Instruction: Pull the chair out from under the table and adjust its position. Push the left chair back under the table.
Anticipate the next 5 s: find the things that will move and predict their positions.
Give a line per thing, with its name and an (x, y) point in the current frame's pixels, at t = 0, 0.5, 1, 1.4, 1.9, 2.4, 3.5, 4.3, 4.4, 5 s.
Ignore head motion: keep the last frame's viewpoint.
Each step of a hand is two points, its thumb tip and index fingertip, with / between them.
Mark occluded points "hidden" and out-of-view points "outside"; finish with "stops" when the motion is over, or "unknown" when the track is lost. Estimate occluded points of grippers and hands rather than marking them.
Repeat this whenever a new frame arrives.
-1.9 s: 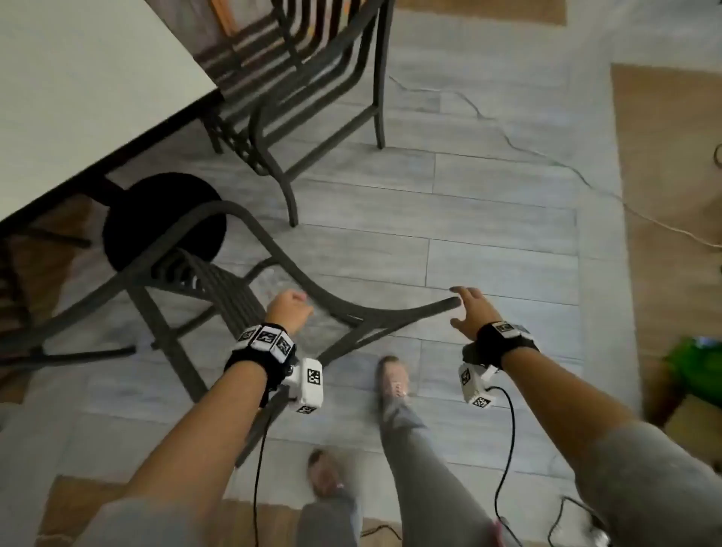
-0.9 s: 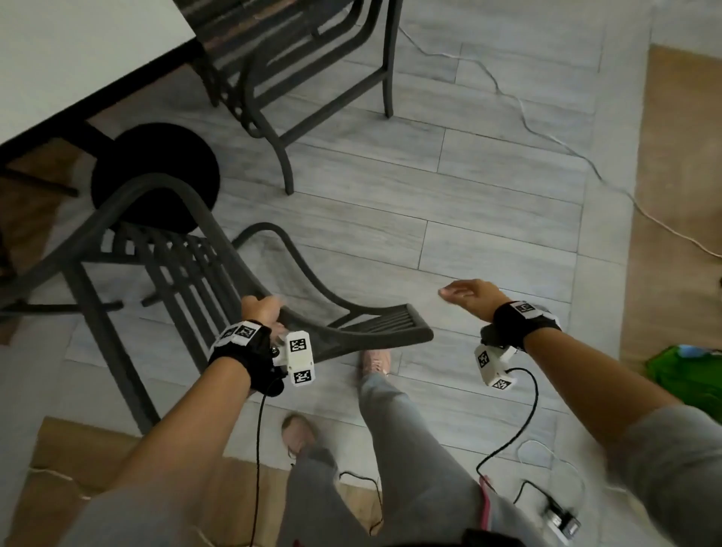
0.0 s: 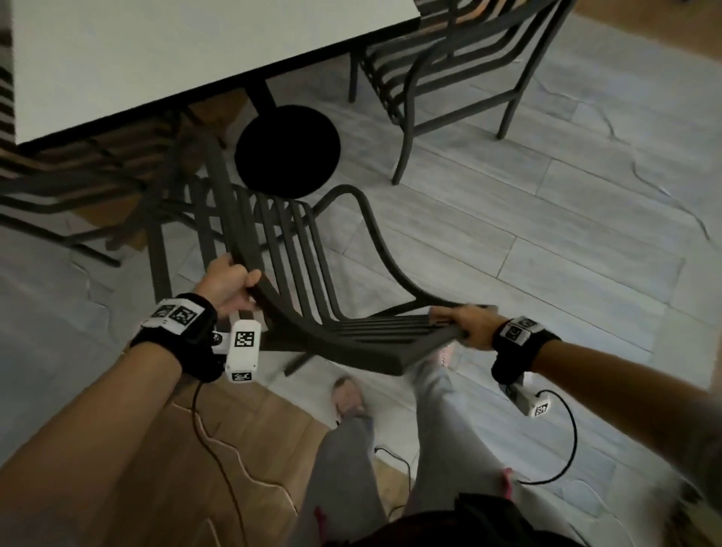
dark slatted armchair: (299, 288) (281, 290) (286, 322) (283, 311) (284, 312) (287, 296) (282, 233) (267, 178) (266, 174) (249, 179)
left hand: (256, 282)/(264, 261) (167, 315)/(175, 302) (158, 320)/(171, 321) (163, 322)/(170, 322) (199, 316)/(192, 307) (247, 420)/(272, 384) (207, 328)/(227, 324) (170, 225)/(189, 232) (169, 218)/(187, 227) (119, 222)/(132, 206)
right hand: (455, 331)/(427, 320) (380, 291)/(378, 273) (307, 369)/(301, 354) (278, 374)/(282, 362) (310, 371)/(308, 356) (373, 328)/(382, 316) (334, 271)/(350, 262) (304, 187)/(314, 182) (301, 183)/(313, 177) (196, 204)/(208, 183)

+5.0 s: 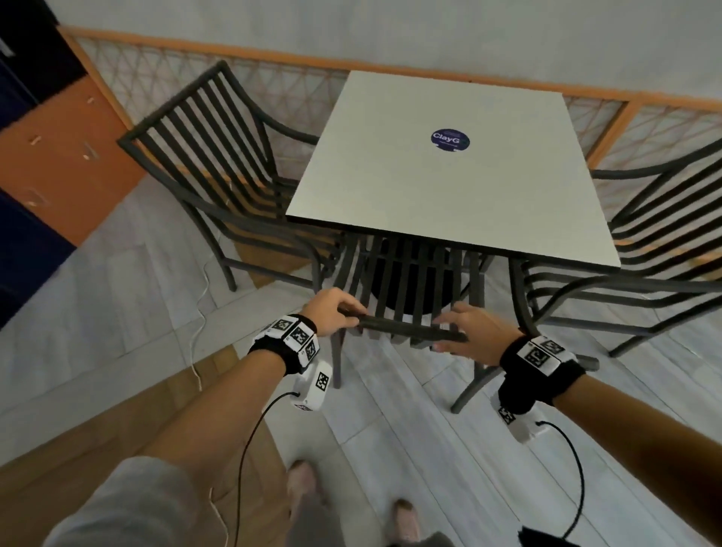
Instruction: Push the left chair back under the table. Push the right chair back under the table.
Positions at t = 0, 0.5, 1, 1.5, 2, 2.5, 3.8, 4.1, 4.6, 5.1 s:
dark slatted armchair: (408, 302) (406, 317) stops
dark slatted armchair: (243, 197) (243, 197) (243, 197) (249, 179) (253, 169) (254, 164) (276, 172) stops
left hand: (357, 322)/(368, 313) (191, 236)/(196, 235) (197, 210)/(201, 213) (211, 205)/(208, 208) (232, 196)/(229, 198) (231, 195)/(230, 199) (443, 223)/(454, 218) (578, 227)/(579, 225) (674, 255)/(687, 252) (648, 278)/(637, 268)
right hand: (431, 345)/(434, 327) (225, 233)/(233, 219) (245, 225)/(248, 213) (262, 228)/(259, 219) (282, 214)/(279, 204) (279, 214)/(277, 206) (570, 278)/(553, 273) (721, 295)/(685, 287) outside (692, 281)/(682, 269)

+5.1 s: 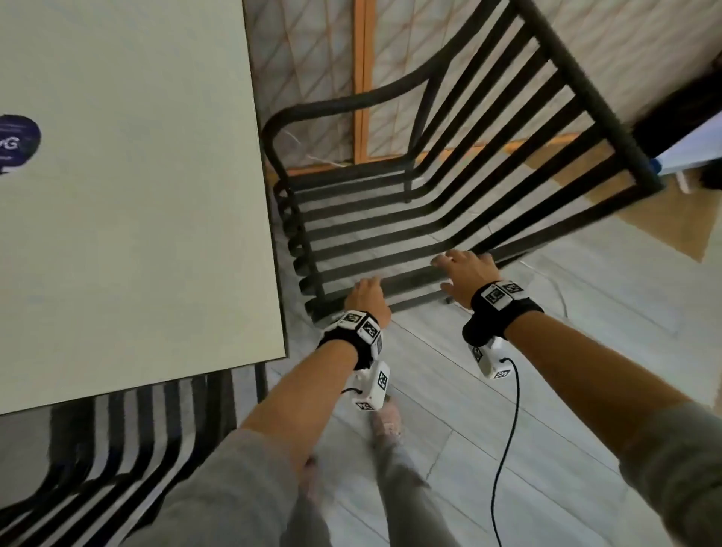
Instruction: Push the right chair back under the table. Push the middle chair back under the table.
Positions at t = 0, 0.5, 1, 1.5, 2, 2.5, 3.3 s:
dark slatted armchair: (118, 462) (118, 462) (118, 462) (118, 462) (118, 462) (118, 462) (98, 462)
dark slatted armchair: (440, 192) (436, 195) (421, 196) (411, 192) (416, 188) stops
left hand: (383, 305)/(378, 281) (368, 288)/(376, 276) (337, 290)/(348, 275) (322, 288)/(336, 270) (358, 342)/(366, 305) outside outside
right hand: (443, 284)/(435, 262) (417, 272)/(408, 264) (390, 274)/(381, 267) (379, 272)/(372, 264) (371, 304)/(363, 280) outside outside

